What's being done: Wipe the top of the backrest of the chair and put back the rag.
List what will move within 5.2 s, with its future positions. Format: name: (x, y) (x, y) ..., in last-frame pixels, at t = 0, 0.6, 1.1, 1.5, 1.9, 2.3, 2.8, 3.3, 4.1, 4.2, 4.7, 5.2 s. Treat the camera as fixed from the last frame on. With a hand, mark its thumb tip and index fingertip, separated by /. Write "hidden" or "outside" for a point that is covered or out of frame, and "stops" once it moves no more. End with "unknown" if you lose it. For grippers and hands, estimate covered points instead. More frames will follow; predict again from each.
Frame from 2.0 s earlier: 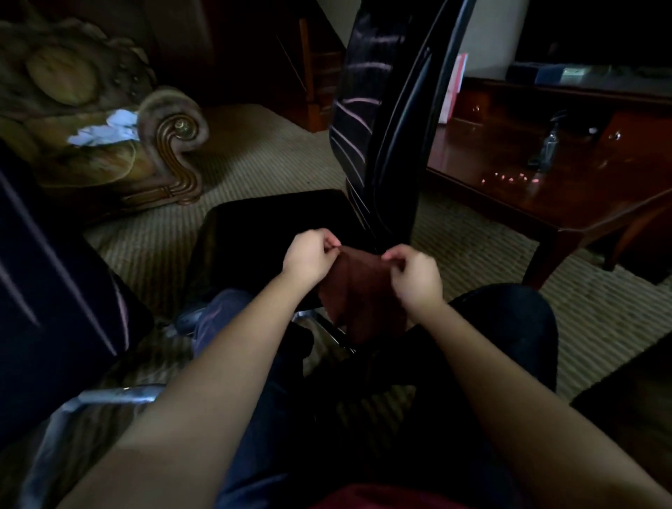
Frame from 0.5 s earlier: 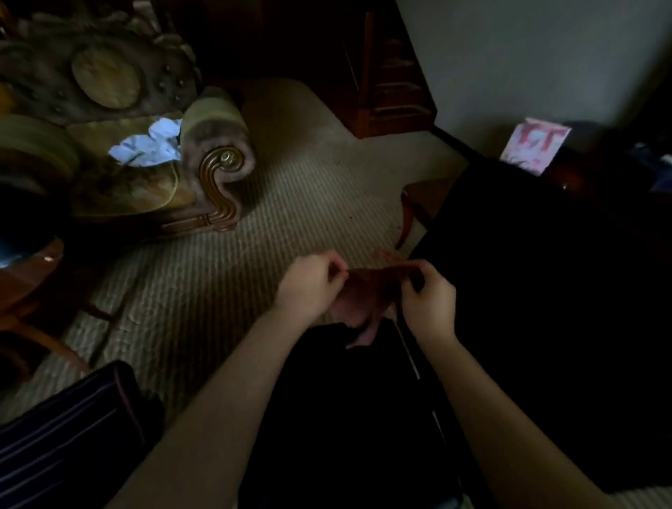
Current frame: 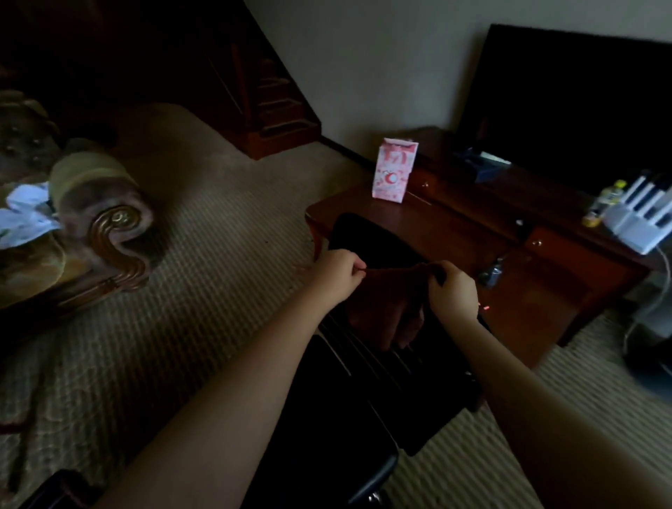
dark red rag: (388, 304) (391, 286) (386, 274) (392, 273) (363, 250) (334, 252) (330, 258) (325, 266) (315, 296) (308, 300) (341, 270) (277, 249)
left hand: (364, 270)/(364, 263) (389, 251)/(399, 226) (379, 242)/(387, 223) (397, 238)/(397, 228) (367, 219)/(362, 219) (340, 216)/(332, 214) (323, 223)/(328, 214) (312, 259)/(315, 238) (310, 276)/(308, 277) (315, 286)/(320, 285) (271, 254)/(277, 255) (254, 250)/(257, 249)
right hand: (435, 273)/(430, 265) (423, 269)/(417, 262) (415, 254)/(419, 255) (425, 253)/(429, 257) (395, 222)/(405, 224) (366, 212)/(374, 213) (365, 240)/(372, 235) (344, 271)/(355, 259) (336, 281)/(336, 290) (323, 282)/(324, 288) (344, 273)/(350, 265) (270, 259)/(268, 247)

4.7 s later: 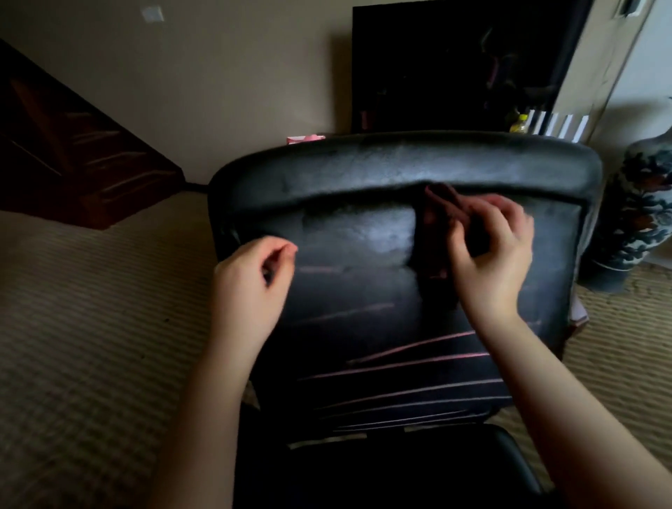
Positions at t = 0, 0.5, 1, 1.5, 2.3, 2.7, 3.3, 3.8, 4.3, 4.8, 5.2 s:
dark red rag: (446, 222) (278, 247) (293, 278) (290, 212) (265, 201) (322, 218) (305, 268) (363, 281) (383, 289) (412, 299) (467, 265)
left hand: (288, 247)/(293, 251) (221, 272)/(227, 268) (224, 279)/(227, 274) (214, 267)/(219, 260) (197, 226)/(197, 215) (254, 285)/(254, 279) (249, 318)/(255, 315) (296, 321)/(290, 318) (299, 323)/(291, 317) (353, 328)/(343, 328) (357, 309)/(345, 317)
right hand: (461, 223)/(465, 202) (270, 274)/(255, 250) (274, 301)/(254, 281) (274, 216)/(263, 198) (198, 216)/(198, 198) (326, 224)/(319, 197) (302, 278)/(295, 256) (365, 302)/(362, 277) (384, 310)/(381, 286) (407, 321)/(408, 301) (468, 288)/(474, 260)

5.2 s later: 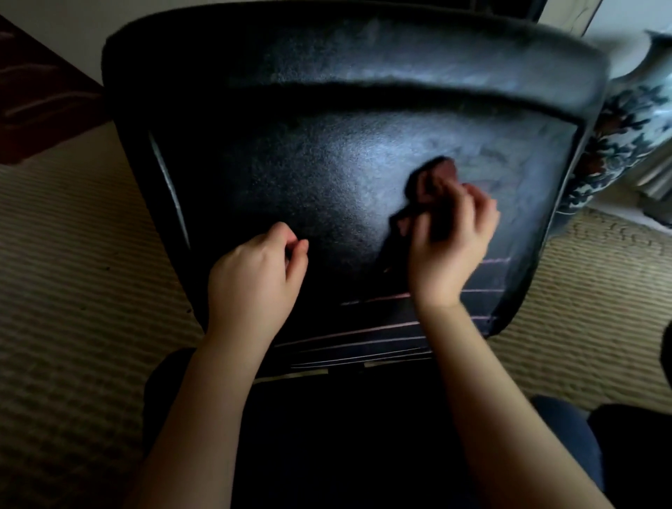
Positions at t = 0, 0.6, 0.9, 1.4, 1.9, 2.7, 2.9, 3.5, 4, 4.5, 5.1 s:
dark red rag: (432, 191) (436, 196) (510, 201) (552, 152) (583, 122) (422, 291) (525, 281) (532, 278) (479, 271) (399, 286) (233, 313)
left hand: (302, 243)/(290, 252) (379, 176)/(392, 134) (378, 174)/(393, 135) (377, 176)/(391, 135) (378, 179)/(392, 137) (368, 220)/(365, 218) (369, 223)/(366, 220) (357, 241)/(349, 240) (317, 269)/(315, 262) (214, 296)/(197, 298) (193, 328)/(192, 319)
right hand: (431, 218)/(439, 185) (426, 224)/(442, 185) (503, 225)/(525, 193) (543, 173)/(563, 138) (575, 146)/(588, 110) (421, 305)/(429, 285) (511, 299)/(520, 282) (513, 300)/(529, 280) (470, 294)/(477, 278) (397, 307)/(400, 290) (222, 327)/(211, 308)

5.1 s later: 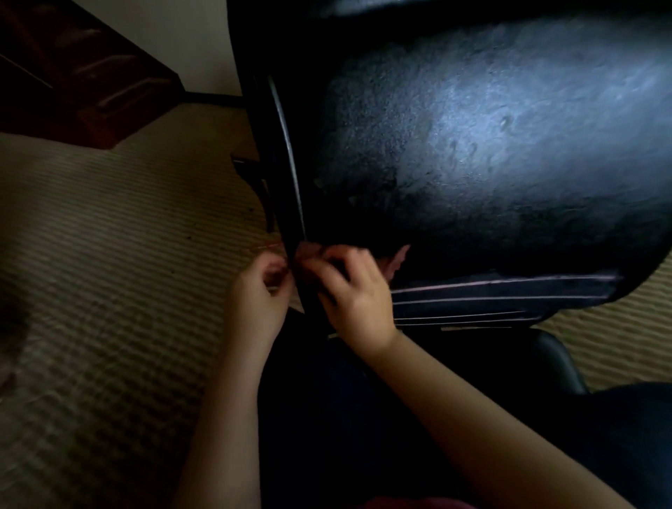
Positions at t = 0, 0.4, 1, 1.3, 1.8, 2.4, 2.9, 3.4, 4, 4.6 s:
dark red rag: (331, 259) (340, 255) (361, 277) (366, 288) (388, 291) (409, 280) (425, 286) (430, 298) (446, 314) (484, 274)
left hand: (292, 274)/(292, 265) (292, 285)/(292, 280) (316, 294)/(315, 293) (316, 297)/(315, 297) (340, 299)/(337, 298) (353, 297)/(351, 294) (369, 293)/(363, 292) (384, 295)/(378, 294) (414, 283)/(409, 282) (431, 280)/(427, 276)
right hand: (321, 273)/(310, 254) (349, 266)/(339, 246) (368, 286)/(358, 273) (379, 297)/(369, 283) (398, 297)/(391, 280) (414, 292)/(422, 286) (427, 298)/(437, 290) (430, 307)/(439, 302) (438, 316)/(450, 310) (481, 280)/(493, 278)

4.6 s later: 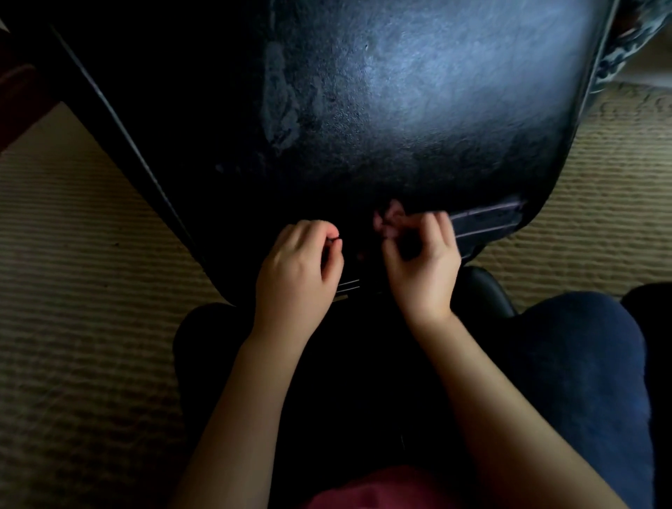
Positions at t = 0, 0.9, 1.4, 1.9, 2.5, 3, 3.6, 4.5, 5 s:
dark red rag: (392, 224) (421, 235) (447, 212) (465, 214) (507, 185) (523, 183) (427, 241) (358, 247) (397, 222)
black leather swivel chair: (326, 110) (326, 110) (326, 110) (326, 110) (326, 110) (326, 110) (260, 134) (126, 260) (197, 187)
left hand: (335, 241)/(332, 238) (364, 229)/(361, 222) (374, 230)/(370, 223) (388, 230)/(387, 216) (387, 237)/(386, 220) (385, 242)/(385, 222) (348, 252)/(346, 237) (298, 319)/(287, 306) (324, 285)/(317, 272)
right hand: (390, 231)/(401, 226) (415, 240)/(423, 233) (441, 220)/(449, 217) (458, 220)/(467, 218) (507, 200)/(505, 192) (524, 200)/(520, 190) (440, 249)/(430, 242) (367, 256)/(358, 252) (405, 238)/(398, 231)

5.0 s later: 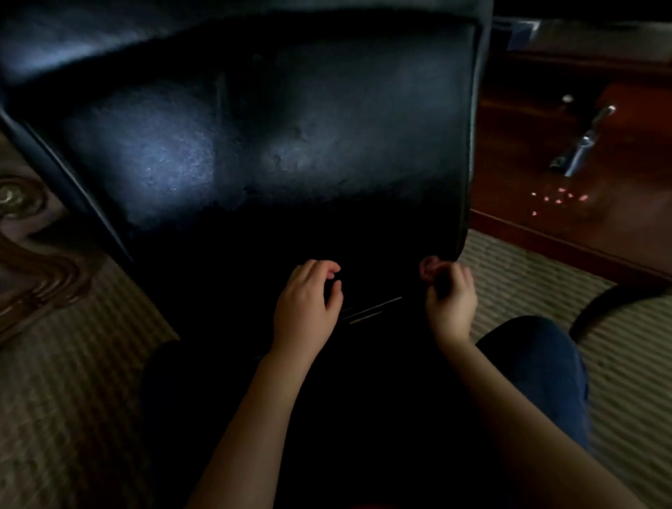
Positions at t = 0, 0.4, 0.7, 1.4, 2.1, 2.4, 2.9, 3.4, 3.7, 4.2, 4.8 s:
dark red rag: (433, 270) (503, 293) (514, 340) (541, 369) (451, 325) (470, 325) (432, 312) (373, 262) (346, 272) (311, 233) (320, 288)
black leather swivel chair: (284, 178) (356, 159) (398, 155) (460, 161) (474, 166) stops
left hand: (336, 283)/(336, 271) (368, 275)/(376, 267) (377, 277)/(387, 274) (382, 284)/(390, 284) (375, 305)/(374, 305) (356, 297)/(357, 297) (302, 256)/(294, 254) (297, 249)/(297, 249) (295, 252)/(299, 249) (296, 249)/(298, 251) (297, 251)/(292, 251)
right hand: (434, 286)/(430, 277) (499, 302)/(501, 296) (504, 346)/(511, 342) (517, 359)/(528, 355) (443, 325)/(450, 322) (452, 324)/(460, 319) (415, 311)/(421, 306) (367, 271)/(369, 259) (347, 277)/(344, 271) (317, 234)/(316, 228) (319, 290)/(320, 280)

